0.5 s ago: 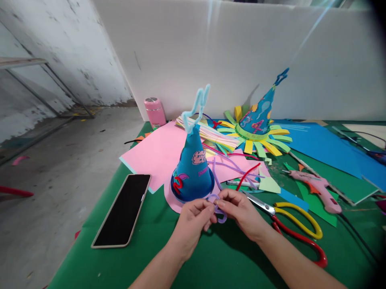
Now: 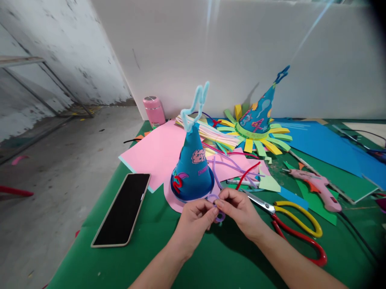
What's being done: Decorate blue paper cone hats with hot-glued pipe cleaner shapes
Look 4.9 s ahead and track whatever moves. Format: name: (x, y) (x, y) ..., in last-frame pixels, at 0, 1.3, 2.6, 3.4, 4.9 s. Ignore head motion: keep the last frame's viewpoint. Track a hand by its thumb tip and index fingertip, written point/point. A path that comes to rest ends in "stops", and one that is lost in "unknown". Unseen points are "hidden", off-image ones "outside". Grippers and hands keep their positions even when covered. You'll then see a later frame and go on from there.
small curled purple pipe cleaner shape: (217, 208) (211, 204) (213, 201) (215, 204) (220, 202)
left hand: (220, 208)/(218, 217) (215, 203)/(209, 211) (210, 198)/(211, 211) (215, 204)/(212, 213) (213, 202)/(216, 212)
right hand: (218, 202)/(222, 207) (214, 209)/(222, 217) (217, 207)/(223, 214) (218, 204)/(223, 211) (221, 198)/(221, 205)

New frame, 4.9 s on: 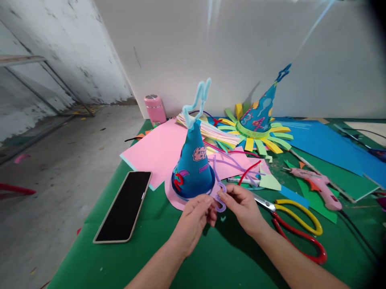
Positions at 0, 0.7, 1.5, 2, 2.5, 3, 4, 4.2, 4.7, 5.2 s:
small curled purple pipe cleaner shape: (220, 199) (218, 194) (220, 193) (220, 193) (220, 194) (217, 195) (219, 206) (220, 210) stops
left hand: (214, 198)/(217, 208) (222, 204)/(219, 214) (221, 205)/(219, 212) (219, 204)/(218, 213) (218, 204)/(217, 213) (219, 201)/(218, 211) (218, 202)/(218, 210) (212, 197)/(215, 206) stops

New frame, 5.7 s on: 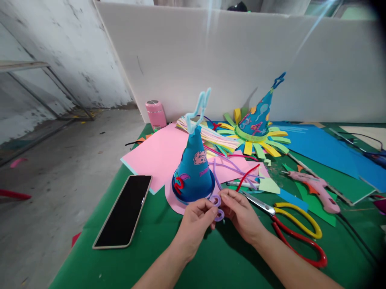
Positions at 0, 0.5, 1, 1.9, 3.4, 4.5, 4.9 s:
small curled purple pipe cleaner shape: (217, 208) (218, 208) (213, 204) (219, 201) (215, 200) (221, 208) (221, 208)
left hand: (219, 208)/(217, 216) (219, 208)/(217, 217) (215, 205)/(213, 215) (221, 209)/(222, 215) (220, 207)/(220, 217) (218, 212)/(223, 209) (217, 214)/(223, 212)
right hand: (221, 196)/(222, 205) (218, 199)/(224, 210) (216, 209)/(222, 216) (223, 193)/(228, 202) (217, 199)/(222, 209) (221, 201)/(229, 208) (220, 203)/(227, 210)

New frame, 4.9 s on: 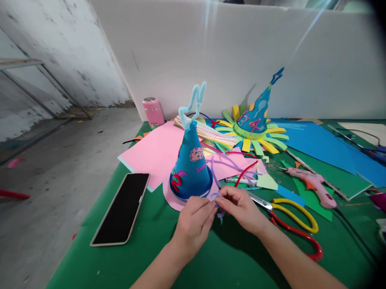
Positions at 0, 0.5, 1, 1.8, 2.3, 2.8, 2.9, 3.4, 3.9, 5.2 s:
left hand: (214, 210)/(220, 208) (214, 212)/(221, 211) (213, 214)/(221, 213) (216, 204)/(216, 217) (220, 205)/(220, 212) (223, 209)/(222, 220) (224, 212)/(223, 221) (221, 211)/(222, 216) (213, 201)/(212, 213) (220, 211)/(217, 220)

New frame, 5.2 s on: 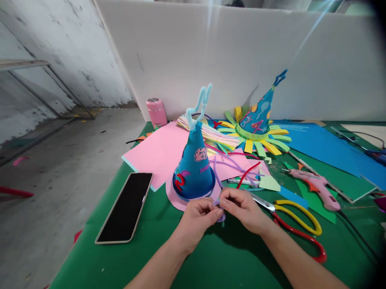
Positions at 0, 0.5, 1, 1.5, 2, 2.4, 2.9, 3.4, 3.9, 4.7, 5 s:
small curled purple pipe cleaner shape: (220, 210) (219, 213) (221, 199) (218, 196) (217, 212) (220, 206) (219, 210) (219, 215) (219, 210) stops
left hand: (224, 211)/(220, 219) (225, 214)/(222, 220) (220, 203)/(221, 212) (222, 206)/(221, 213) (217, 204)/(215, 211) (216, 206)/(216, 211) (216, 203)/(214, 209) (218, 204)/(216, 211) stops
right hand: (221, 202)/(224, 210) (219, 205)/(222, 213) (225, 189)/(227, 198) (221, 199)/(226, 207) (218, 209)/(222, 216) (223, 204)/(230, 210) (220, 210)/(227, 215) (221, 217)/(226, 222) (220, 209)/(226, 214) (223, 201)/(226, 209) (224, 201)/(224, 204)

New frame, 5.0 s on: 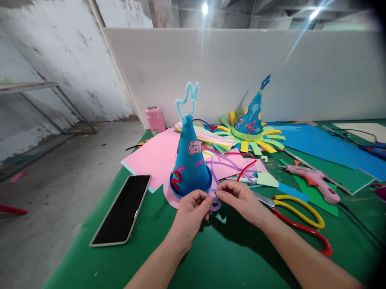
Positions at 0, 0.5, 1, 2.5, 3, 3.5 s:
small curled purple pipe cleaner shape: (214, 201) (217, 198) (217, 201) (209, 195) stops
left hand: (216, 197)/(212, 204) (212, 206)/(218, 198) (215, 208)/(216, 206) (212, 196)/(210, 197) stops
right hand: (219, 193)/(220, 196) (219, 193)/(225, 199) (218, 199)/(221, 205) (274, 193)/(269, 186) (303, 199)/(303, 191) (316, 184)/(322, 182)

